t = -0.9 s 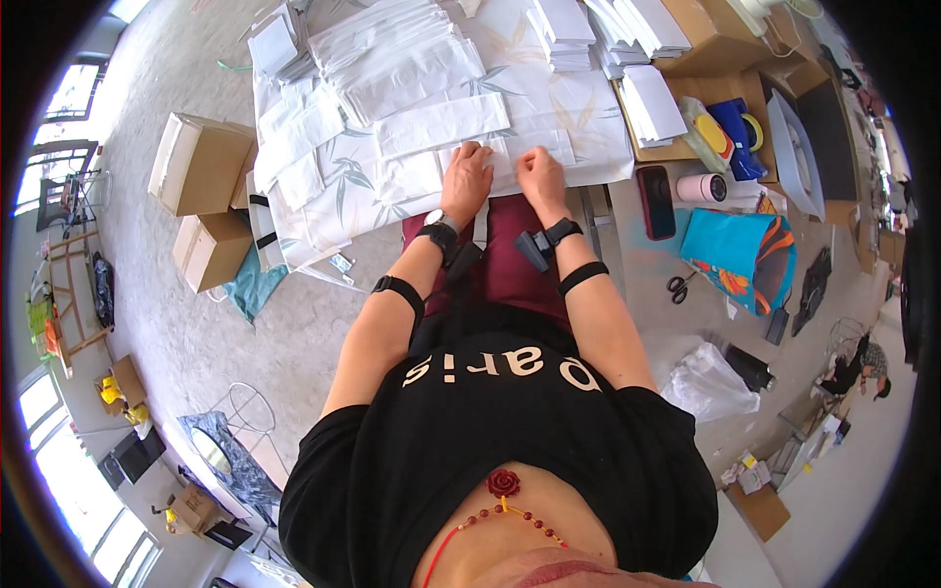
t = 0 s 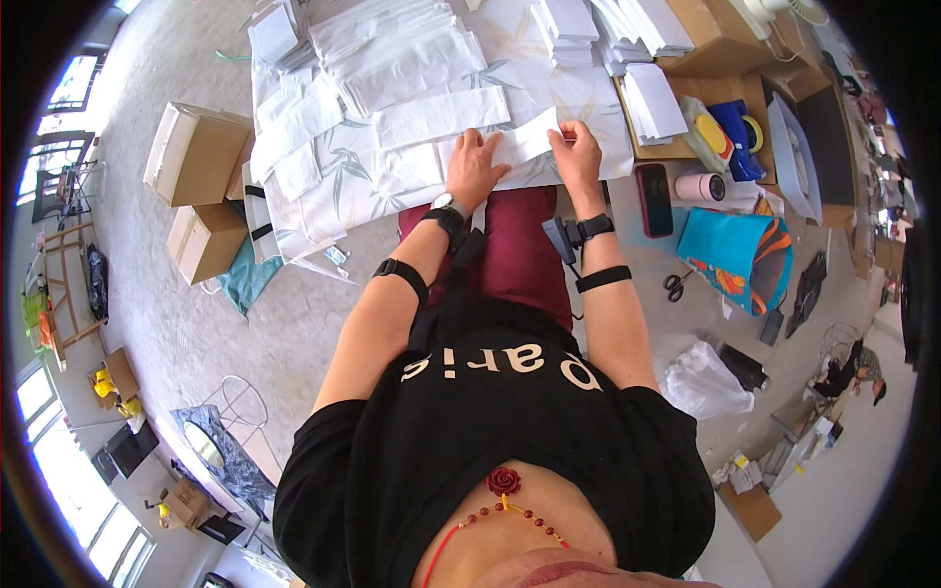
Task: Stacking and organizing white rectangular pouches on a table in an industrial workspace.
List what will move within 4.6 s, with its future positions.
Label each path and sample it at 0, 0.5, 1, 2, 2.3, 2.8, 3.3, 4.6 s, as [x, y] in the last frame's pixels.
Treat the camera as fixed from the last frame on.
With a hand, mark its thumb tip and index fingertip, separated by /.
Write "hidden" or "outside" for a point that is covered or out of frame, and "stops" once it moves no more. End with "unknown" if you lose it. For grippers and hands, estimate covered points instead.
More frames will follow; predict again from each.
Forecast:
white rectangular pouch: [507, 147] [491, 151] [476, 148] [480, 153] [479, 153] [470, 156] stops
white rectangular pouch: [415, 166] [415, 166] [415, 166] [415, 166] [415, 166] [407, 169] [401, 172] [401, 143]
left hand: [505, 168]/[500, 135] [500, 164]/[497, 139] [456, 140]/[456, 152] [450, 156]/[442, 166] [450, 154]/[441, 165] [431, 157]/[420, 162] [374, 178]/[365, 182] [414, 174]/[373, 165]
right hand: [551, 132]/[561, 129] [500, 143]/[507, 137] [462, 167]/[466, 151] [503, 147]/[502, 136] [505, 151]/[503, 138] [507, 165]/[502, 136] [505, 165]/[499, 131] [469, 95]/[471, 90]

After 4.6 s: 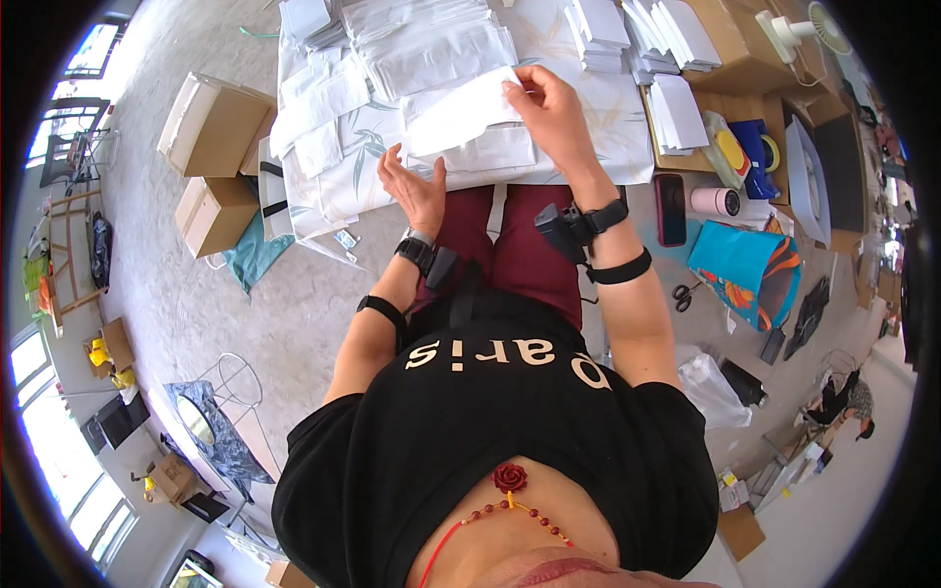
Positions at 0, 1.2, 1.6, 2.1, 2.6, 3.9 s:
white rectangular pouch: [460, 113] [518, 142] [518, 146] [518, 145] [519, 146] [529, 147]
left hand: [436, 161]/[396, 149] [445, 168]/[447, 157] [445, 169]/[449, 157] [447, 170]/[449, 157] [450, 169]/[452, 157] [423, 163]/[418, 160]
right hand: [504, 86]/[505, 82] [587, 128]/[589, 127] [586, 137]/[589, 135] [590, 136]/[591, 133] [590, 136]/[592, 129] [478, 157]/[474, 142]

